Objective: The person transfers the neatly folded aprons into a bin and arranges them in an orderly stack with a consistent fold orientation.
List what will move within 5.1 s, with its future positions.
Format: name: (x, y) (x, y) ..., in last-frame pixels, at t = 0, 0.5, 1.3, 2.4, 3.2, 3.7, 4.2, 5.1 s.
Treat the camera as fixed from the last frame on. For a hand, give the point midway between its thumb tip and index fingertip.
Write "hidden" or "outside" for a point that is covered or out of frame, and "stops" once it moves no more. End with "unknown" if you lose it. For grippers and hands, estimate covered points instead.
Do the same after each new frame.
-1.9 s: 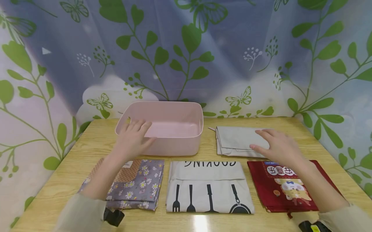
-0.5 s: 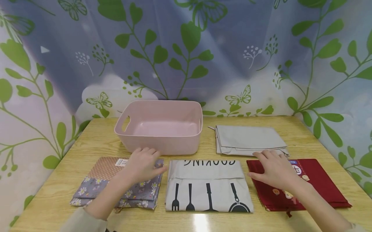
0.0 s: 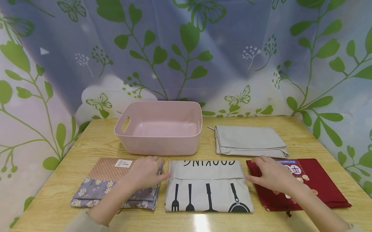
left hand: (168, 167) (173, 169) (175, 168) (171, 164) (169, 166) (172, 169) stops
right hand: (245, 167) (244, 172) (241, 172) (241, 171) (239, 170) (237, 171) (240, 171) (238, 168)

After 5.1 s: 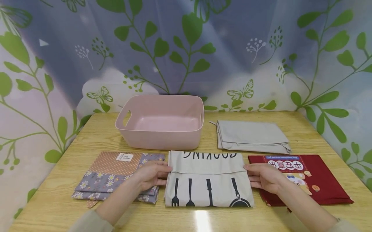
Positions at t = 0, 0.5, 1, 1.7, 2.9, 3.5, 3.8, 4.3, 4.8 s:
white apron with COOKING and utensil print: (208, 179) (206, 177) (203, 174) (201, 171) (194, 159) (191, 149) (189, 142) (185, 134) (181, 130)
left hand: (174, 165) (172, 164) (167, 160) (162, 159) (155, 147) (152, 137) (152, 132) (149, 125) (146, 122)
right hand: (239, 164) (237, 164) (236, 161) (236, 157) (230, 145) (227, 137) (225, 130) (219, 121) (216, 117)

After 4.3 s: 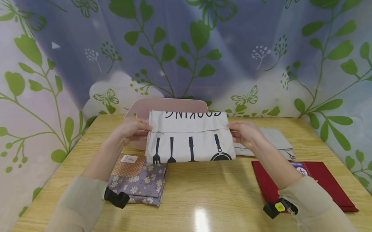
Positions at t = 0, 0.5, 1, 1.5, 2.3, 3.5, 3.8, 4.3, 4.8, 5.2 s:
white apron with COOKING and utensil print: (190, 137) (187, 132) (186, 129) (181, 123) (174, 116) (167, 115) (172, 128) stops
left hand: (155, 127) (152, 124) (152, 119) (149, 113) (144, 106) (139, 103) (137, 103) (140, 102) (140, 108) (139, 118)
right hand: (224, 125) (220, 121) (219, 118) (215, 113) (207, 107) (199, 108) (201, 106) (198, 106) (194, 116) (192, 123)

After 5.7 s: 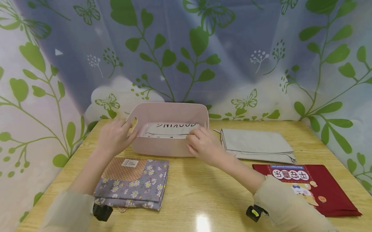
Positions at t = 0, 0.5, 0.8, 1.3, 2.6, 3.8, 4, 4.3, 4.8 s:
left hand: (136, 128) (125, 142) (117, 150) (107, 158) (104, 166) (106, 172) (106, 171) (108, 167) (111, 163)
right hand: (188, 139) (180, 150) (176, 159) (171, 168) (165, 169) (162, 170) (164, 169) (167, 168) (169, 167)

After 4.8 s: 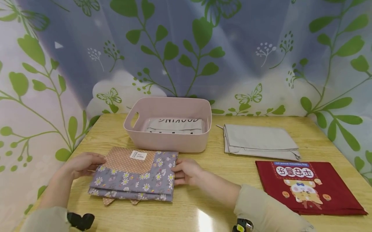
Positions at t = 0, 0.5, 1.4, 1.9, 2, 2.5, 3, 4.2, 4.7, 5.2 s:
purple floral apron with orange dotted pocket: (137, 174) (138, 170) (141, 170) (137, 170) (136, 170) (131, 165) (128, 162) (144, 145) (154, 140) (159, 137)
left hand: (113, 158) (114, 156) (114, 156) (111, 155) (109, 154) (102, 151) (98, 148) (111, 131) (122, 127) (127, 126)
right hand: (171, 163) (173, 161) (176, 160) (175, 161) (174, 161) (172, 157) (170, 154) (185, 136) (193, 131) (196, 128)

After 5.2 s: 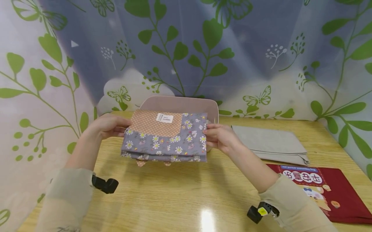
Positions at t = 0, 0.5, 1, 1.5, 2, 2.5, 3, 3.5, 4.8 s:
purple floral apron with orange dotted pocket: (166, 136) (169, 131) (171, 128) (175, 121) (178, 118) (180, 116) (180, 113) (179, 111) (179, 126)
left hand: (136, 124) (139, 118) (142, 115) (145, 110) (148, 107) (150, 105) (151, 102) (152, 99) (149, 101)
right hand: (203, 129) (205, 124) (208, 121) (211, 114) (213, 111) (214, 109) (213, 106) stops

